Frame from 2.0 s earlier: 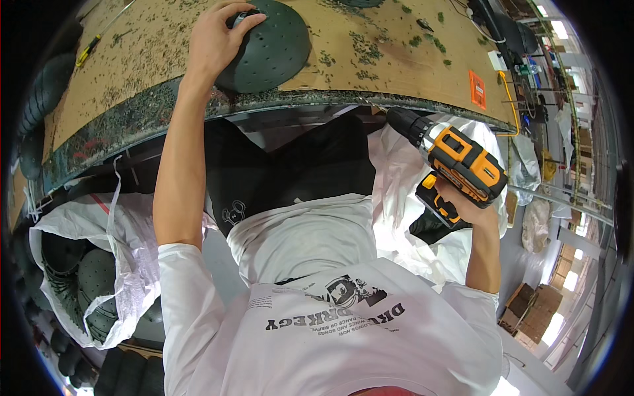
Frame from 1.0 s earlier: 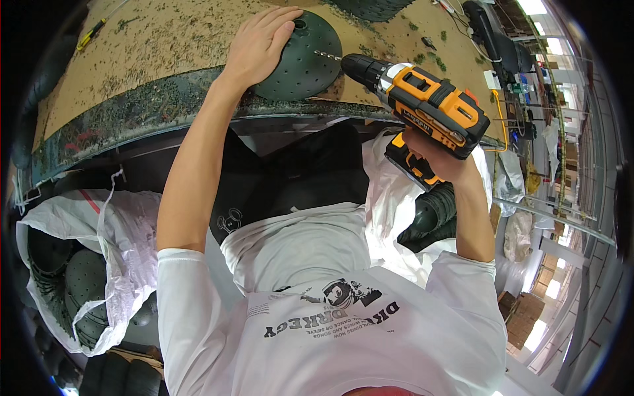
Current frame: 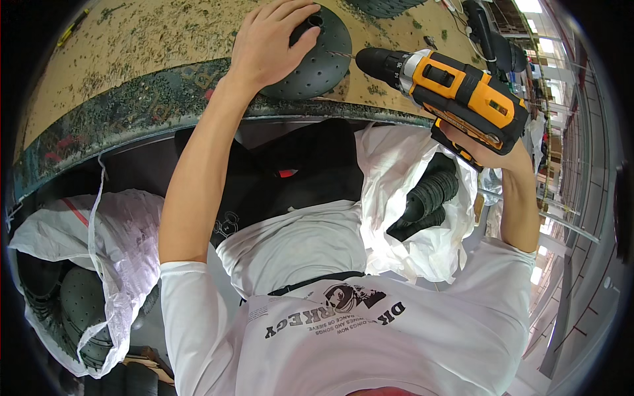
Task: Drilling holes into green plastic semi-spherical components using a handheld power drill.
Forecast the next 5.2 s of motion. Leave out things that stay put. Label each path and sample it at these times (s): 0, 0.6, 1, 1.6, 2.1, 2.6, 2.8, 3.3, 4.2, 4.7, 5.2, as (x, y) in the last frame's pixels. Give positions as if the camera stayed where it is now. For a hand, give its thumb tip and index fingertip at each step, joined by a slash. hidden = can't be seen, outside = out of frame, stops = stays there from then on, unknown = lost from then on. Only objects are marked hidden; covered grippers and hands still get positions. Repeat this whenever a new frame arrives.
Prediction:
orange and black cordless drill: (451, 93) (472, 109) (417, 162) (364, 168) (365, 171) (341, 173) (339, 156) (417, 169) (451, 102) stops
green perforated plastic dome: (302, 52) (310, 53) (312, 56) (316, 61) (319, 63) (325, 65) (323, 64) (310, 56) (300, 41) (302, 34) (307, 36)
left hand: (313, 25)/(314, 4) (319, 31)/(318, 5) (332, 41)/(316, 4) (336, 56)/(317, 3) (336, 57)/(319, 4) (335, 63)/(328, 7) (336, 60)/(326, 6) (300, 41)/(265, 13) (286, 77)/(280, 73) (287, 64)/(279, 57) (289, 56)/(285, 41)
right hand: (448, 126)/(441, 104) (457, 143)/(458, 117) (395, 180)/(403, 164) (345, 182)/(352, 172) (348, 180)/(357, 169) (336, 173)/(341, 159) (328, 171)/(341, 148) (394, 166)/(402, 154) (428, 92)/(431, 82) stops

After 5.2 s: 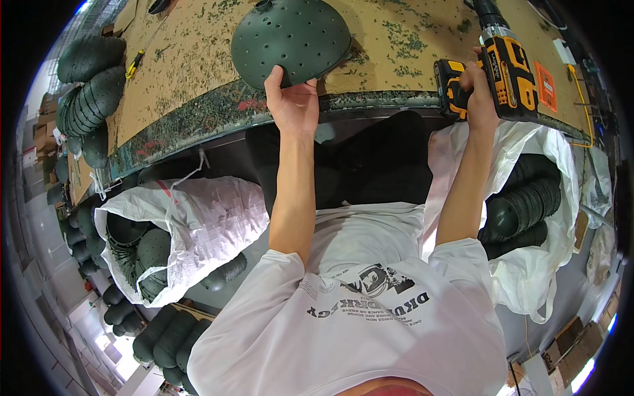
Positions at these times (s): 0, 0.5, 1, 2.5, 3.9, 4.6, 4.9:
orange and black cordless drill: (503, 69) (502, 70) (502, 71) (502, 66) (397, 17) (388, 8) outside
green perforated plastic dome: (290, 41) (285, 41) (281, 40) (272, 50) (252, 54) stops
left hand: (274, 66)/(276, 51) (269, 60)/(271, 46) (261, 58)/(259, 44) (233, 80)/(224, 80) (283, 51)/(232, 15) stops
right hand: (468, 63)/(469, 48) (469, 63)/(470, 49) (469, 63)/(470, 48) (470, 63)/(473, 48) (401, 75)/(386, 52) (401, 65)/(386, 44) (397, 50)/(366, 19)

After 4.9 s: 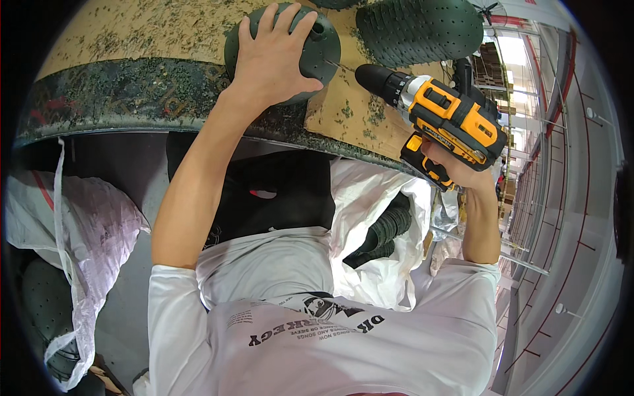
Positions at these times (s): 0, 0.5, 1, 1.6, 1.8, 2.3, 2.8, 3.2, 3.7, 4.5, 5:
orange and black cordless drill: (443, 116) (419, 98) (456, 102) (452, 89) (450, 88) (455, 87) (404, 58) (478, 132) (376, 205) (361, 209) (351, 211)
green perforated plastic dome: (283, 54) (287, 57) (288, 57) (288, 56) (287, 57) (285, 58) (293, 56) (293, 58) (299, 61) (341, 87) (343, 100)
left hand: (312, 78)/(309, 12) (314, 73)/(319, 13) (326, 61)/(317, 14) (326, 61)/(317, 15) unknown
right hand: (425, 149)/(423, 122) (412, 128)/(406, 100) (443, 136)/(440, 125) (439, 127)/(423, 103) (439, 127)/(422, 103) (445, 125)/(428, 102) (412, 93)/(404, 76) (454, 163)/(448, 136) (356, 222)/(355, 203) (341, 222)/(344, 214) (330, 221)/(338, 212)

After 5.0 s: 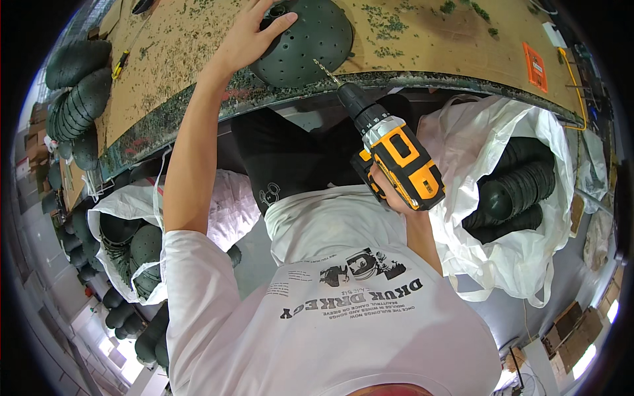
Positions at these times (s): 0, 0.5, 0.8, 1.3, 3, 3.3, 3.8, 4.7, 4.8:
orange and black cordless drill: (397, 154) (400, 153) (395, 154) (398, 160) (394, 160) (393, 162) (378, 165) stops
left hand: (294, 14)/outside (281, 26)/outside (282, 24)/(290, 7) (287, 24)/(289, 11) outside outside (299, 0)/outside stops
right hand: (371, 171)/(374, 158) (372, 169)/(378, 157) (370, 172)/(374, 162) (370, 176)/(372, 167) (367, 177)/(368, 166) (369, 177)/(370, 167) (359, 171)/(362, 154) stops

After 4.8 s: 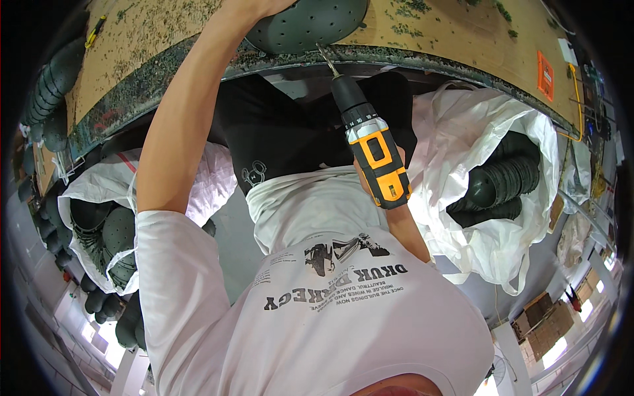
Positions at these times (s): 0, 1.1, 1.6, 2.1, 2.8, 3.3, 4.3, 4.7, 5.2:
orange and black cordless drill: (375, 151) (386, 171) (535, 89) (527, 57) stops
green perforated plastic dome: (305, 14) (311, 11) (306, 6) (305, 5) (304, 9) (304, 9) outside outside outside
left hand: outside outside (287, 52)/(281, 54) (330, 55)/(314, 51) (221, 70)/(197, 66) (266, 65)/(276, 56) (283, 16)/(262, 9) (237, 27)/(240, 15) (200, 18)/(197, 10)
right hand: (355, 149)/(362, 137) (375, 154)/(385, 138) (497, 71)/(492, 71) (489, 39)/(495, 25) stops

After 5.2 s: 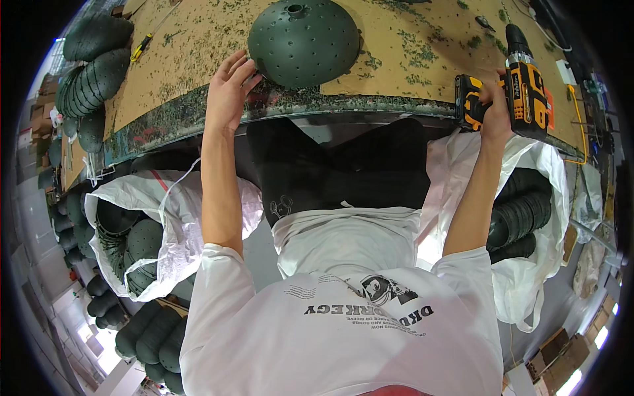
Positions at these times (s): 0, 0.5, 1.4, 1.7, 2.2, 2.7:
orange and black cordless drill: (521, 89) (522, 86) (453, 70) (448, 72) (445, 52) (404, 26)
left hand: (247, 59)/(243, 51) (333, 49)/(283, 8) (337, 45)/(289, 7) (337, 45)/(290, 8) (339, 47)/(290, 9) (344, 51)/(295, 8)
right hand: (490, 81)/(495, 67) (496, 88)/(497, 79) (437, 113)/(426, 90) (438, 114)/(423, 88) (443, 101)/(424, 74) (417, 62)/(401, 30)

